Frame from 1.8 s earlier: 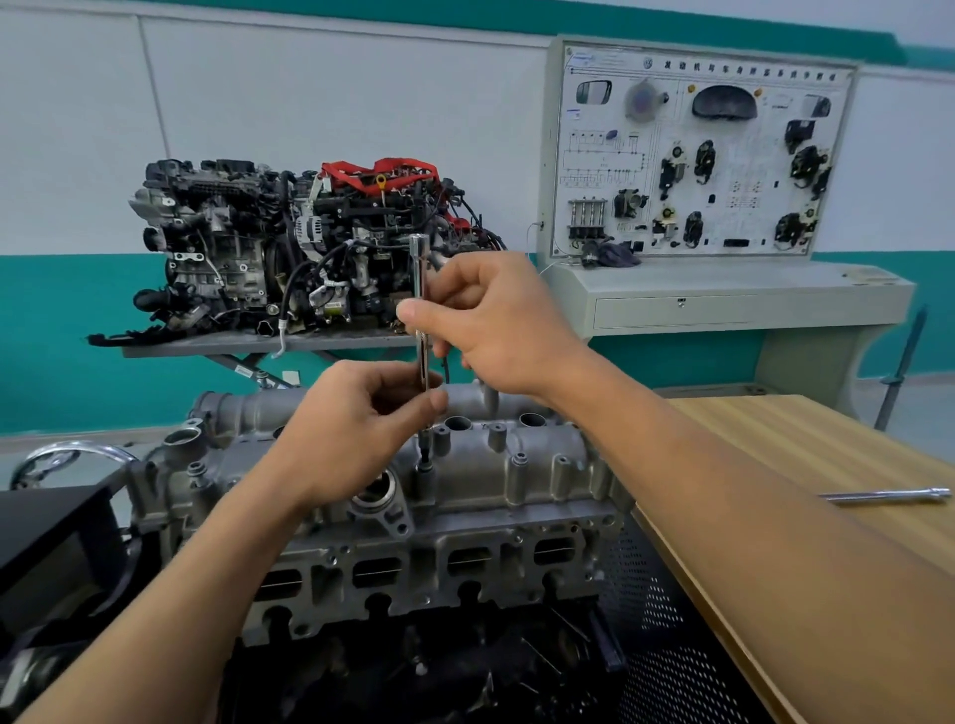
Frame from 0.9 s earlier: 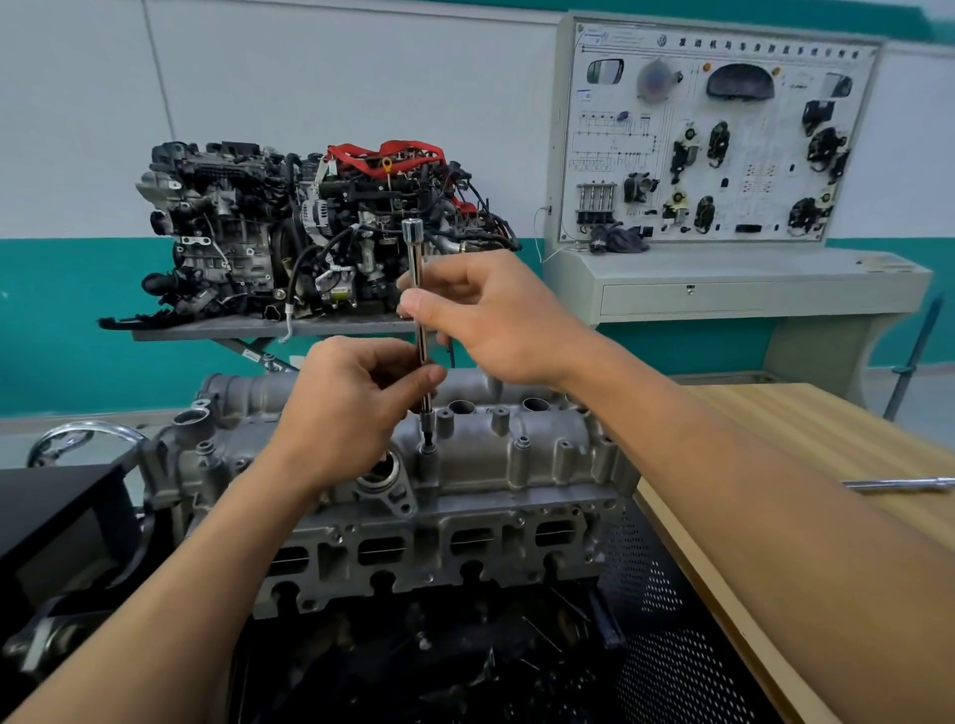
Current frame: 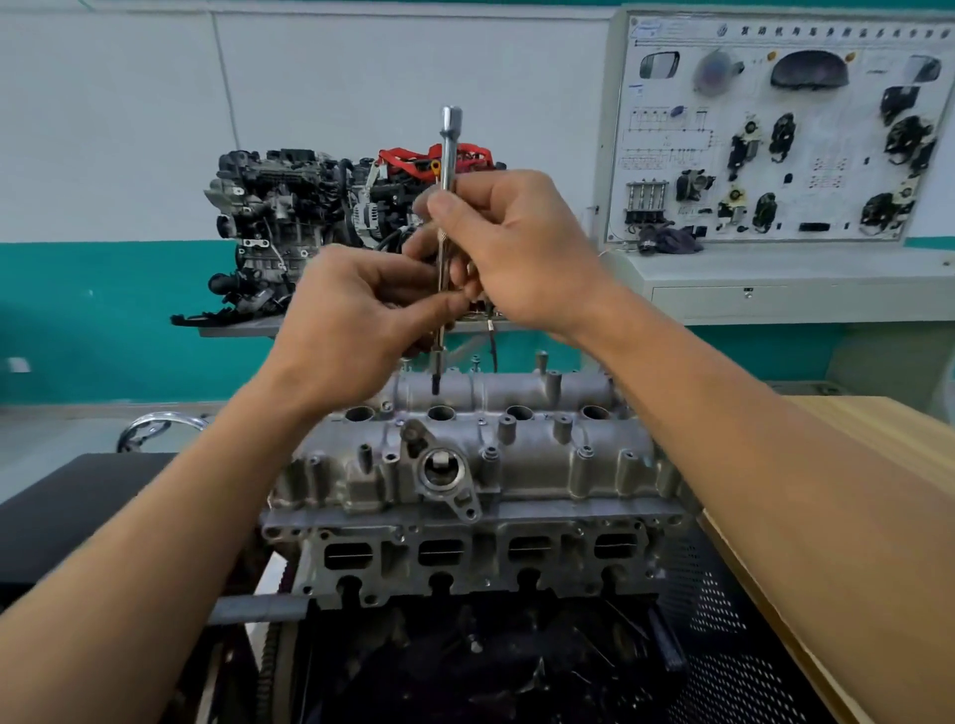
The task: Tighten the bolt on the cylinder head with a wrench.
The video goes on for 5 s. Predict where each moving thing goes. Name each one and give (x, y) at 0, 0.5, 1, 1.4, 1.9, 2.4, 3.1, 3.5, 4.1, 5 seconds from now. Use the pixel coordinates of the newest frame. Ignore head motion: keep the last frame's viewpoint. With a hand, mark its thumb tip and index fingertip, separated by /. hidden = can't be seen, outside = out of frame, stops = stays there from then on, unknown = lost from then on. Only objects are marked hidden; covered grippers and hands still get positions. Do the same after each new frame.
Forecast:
chrome socket extension bar with bit: (443, 251) (280, 308) (255, 324) (267, 327) (259, 328) (258, 329) (256, 331) (257, 332) (260, 336) (264, 342)
left hand: (472, 296)/(468, 289) (310, 347)/(305, 339) (293, 357)/(279, 359) (285, 365)/(286, 361) (278, 344)/(289, 361) (275, 346)/(288, 335) (288, 366)/(271, 362) (296, 358)/(286, 366) (293, 370)/(279, 365) (293, 374)/(297, 380)
right hand: (435, 199)/(430, 240) (281, 263)/(263, 288) (244, 277)/(234, 308) (228, 281)/(263, 296) (225, 289)/(257, 305) (233, 282)/(258, 294) (226, 302)/(267, 306) (236, 300)/(250, 314) (220, 305)/(268, 307) (234, 322)/(276, 330)

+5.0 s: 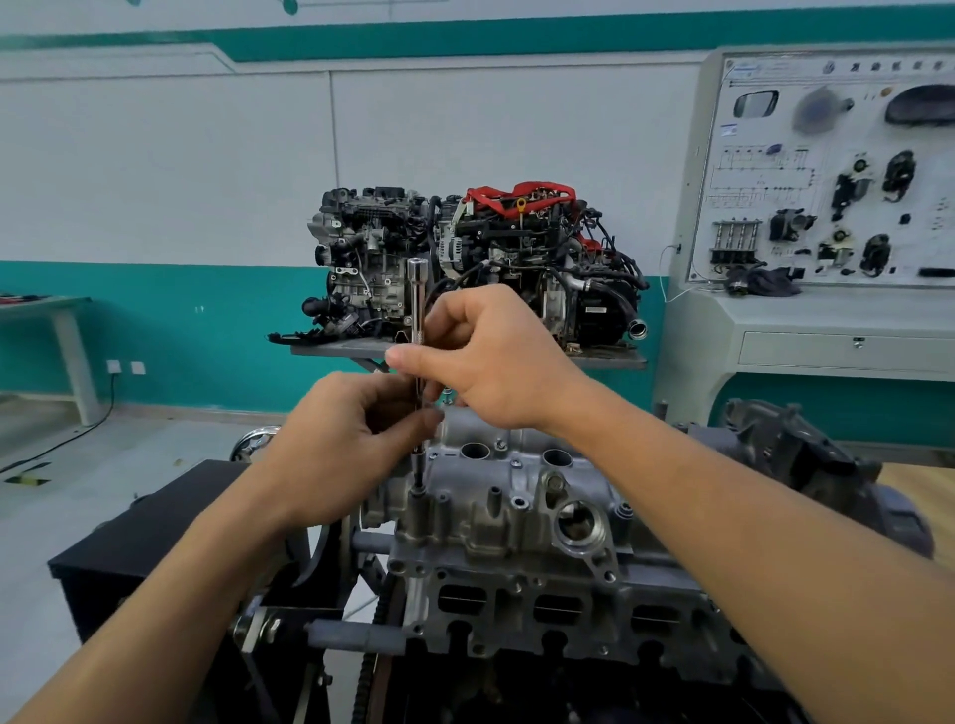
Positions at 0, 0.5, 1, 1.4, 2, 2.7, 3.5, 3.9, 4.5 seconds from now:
chrome socket extension bar with bit: (418, 376) (423, 376) (423, 376) (420, 377) (421, 373) (452, 291) (445, 312) stops
left hand: (439, 410)/(442, 415) (449, 420)/(442, 416) (448, 417)/(441, 415) (432, 419)/(453, 411) (447, 426)/(459, 415) (461, 319)/(468, 317) (461, 337)/(461, 331) (452, 335)/(464, 334) (452, 336)/(462, 337)
right hand: (395, 356)/(430, 366) (394, 351)/(437, 367) (415, 350)/(425, 373) (405, 343)/(432, 379) (404, 336)/(420, 370) (451, 251)/(448, 285) (441, 274)/(435, 302) (445, 284)/(434, 292) (445, 284)/(434, 294)

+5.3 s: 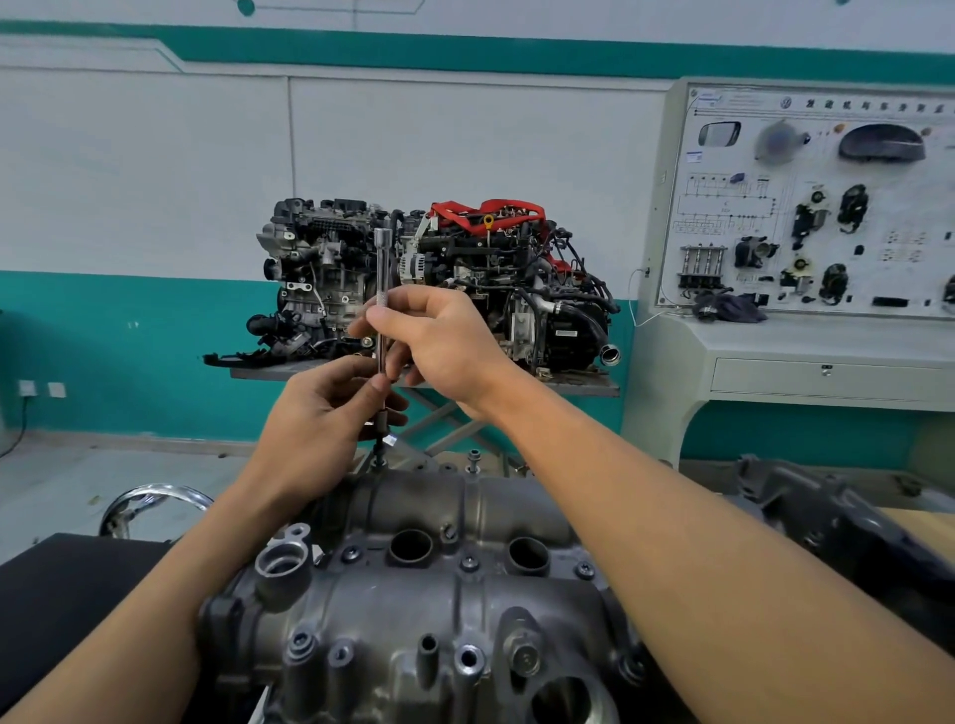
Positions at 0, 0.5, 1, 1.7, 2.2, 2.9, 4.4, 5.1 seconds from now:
left hand: (386, 374)/(402, 379) (394, 383)/(390, 385) (395, 372)/(407, 372) (395, 383)/(387, 384) (402, 394)/(393, 377) (392, 393)/(385, 389) (380, 379)/(402, 379) (392, 386)/(403, 382)
right hand: (374, 312)/(365, 322) (358, 322)/(388, 324) (369, 312)/(379, 328) (367, 312)/(392, 321) (367, 314)/(387, 320) (365, 315)/(392, 329) (382, 302)/(370, 317) (373, 311)/(378, 317)

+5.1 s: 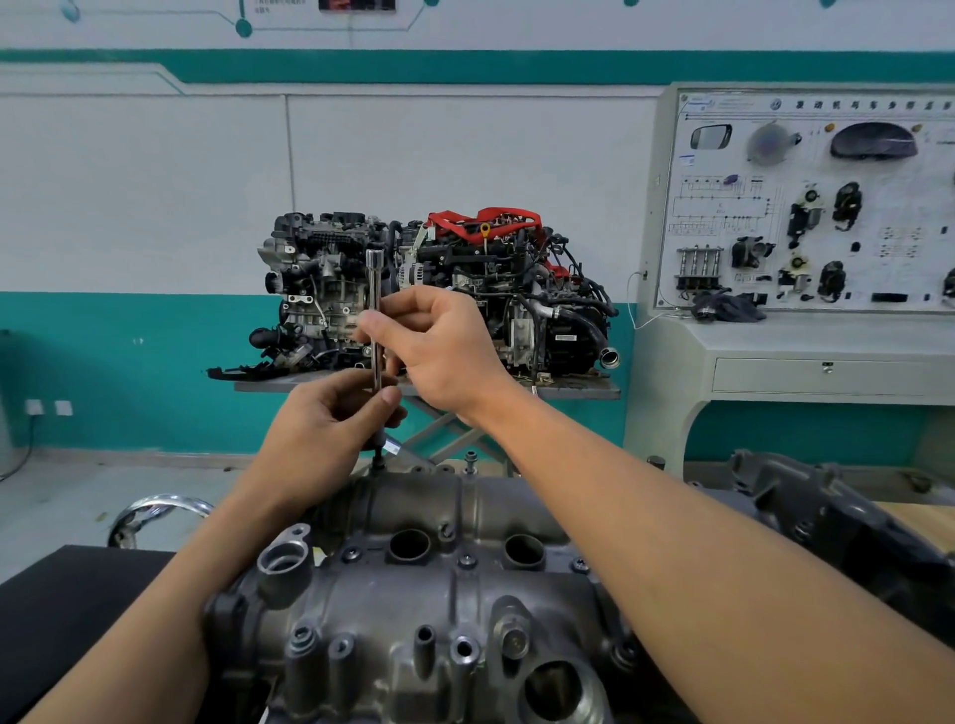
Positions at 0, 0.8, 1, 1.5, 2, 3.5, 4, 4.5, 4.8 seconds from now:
chrome socket extension bar with bit: (376, 360) (376, 359) (378, 359) (376, 359) (376, 360) (404, 327) (391, 341) (400, 322) (421, 292)
left hand: (389, 390)/(400, 387) (390, 392)/(384, 383) (383, 394)/(390, 380) (391, 398)/(375, 399) (380, 399)/(389, 390) (395, 438)/(389, 451) (400, 435)/(403, 442) (394, 394)/(405, 411) (460, 368)/(468, 388)
right hand: (369, 319)/(374, 324) (364, 325)/(377, 324) (372, 310)/(372, 319) (360, 322)/(370, 329) (374, 326)/(368, 346) (407, 305)/(401, 339) (395, 308)/(386, 338) (405, 280)/(391, 297) (407, 239)/(395, 272)

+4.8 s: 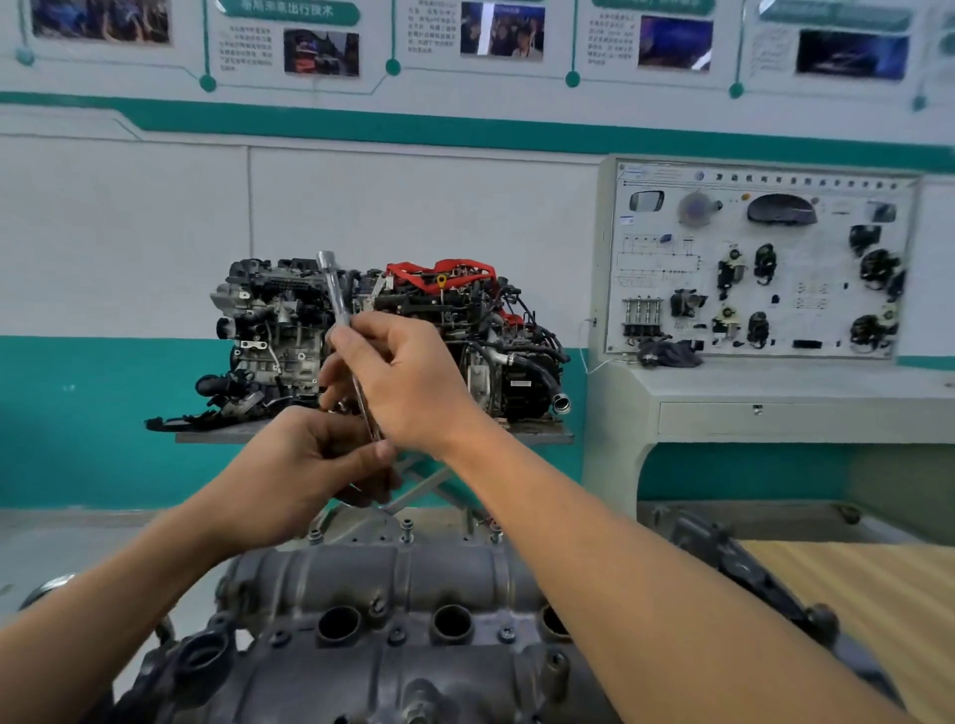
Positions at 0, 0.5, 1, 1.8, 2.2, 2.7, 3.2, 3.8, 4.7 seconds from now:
chrome socket extension bar with bit: (355, 376) (387, 425) (405, 418) (410, 423) stops
left hand: (391, 447)/(400, 464) (408, 482)/(408, 494) (418, 474)/(416, 488) (422, 488)/(415, 495) (429, 484)/(422, 484) (415, 458)/(433, 453) (423, 461)/(410, 461) (428, 469)/(409, 468) (423, 469)/(407, 472)
right hand: (343, 328)/(331, 357) (378, 382)/(365, 404) (404, 381)/(385, 393) (408, 387)/(390, 403) (400, 395)/(390, 411) (403, 391)/(391, 408) (396, 402)/(410, 403) (396, 411)/(415, 403) (396, 407)/(411, 410)

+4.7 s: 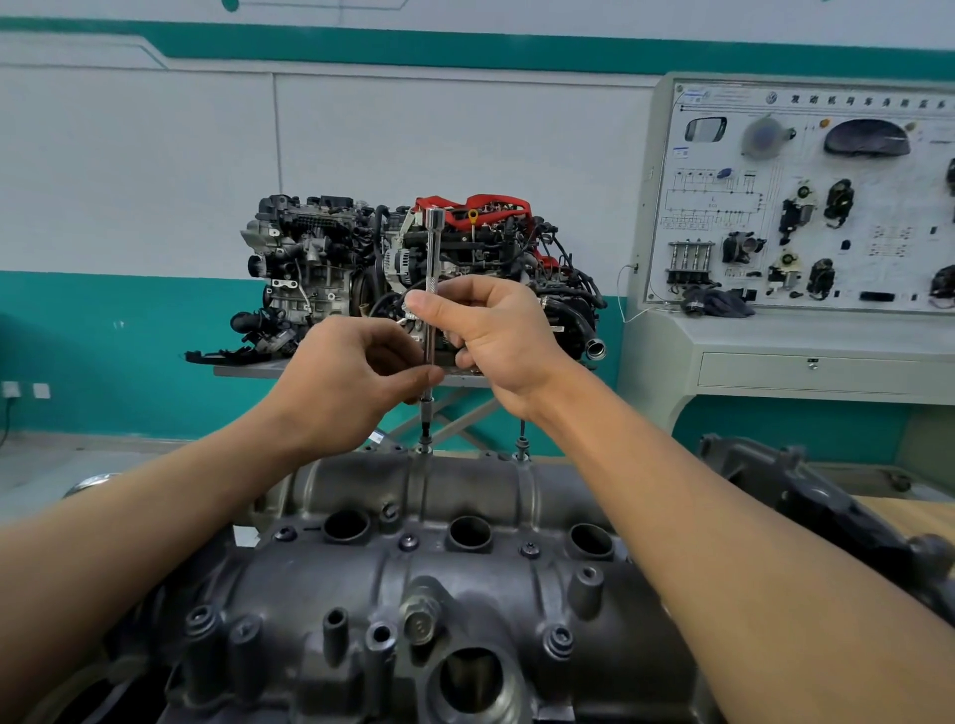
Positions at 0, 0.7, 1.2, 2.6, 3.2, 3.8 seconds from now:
left hand: (442, 374)/(424, 375) (437, 371)/(425, 373) (440, 371)/(424, 376) (429, 367)/(442, 376) (426, 367)/(448, 369) (426, 369)/(453, 366)
right hand: (411, 300)/(428, 304) (410, 302)/(428, 300) (413, 301)/(426, 302) (422, 293)/(409, 297) (418, 293)/(409, 303) (417, 291)/(411, 305)

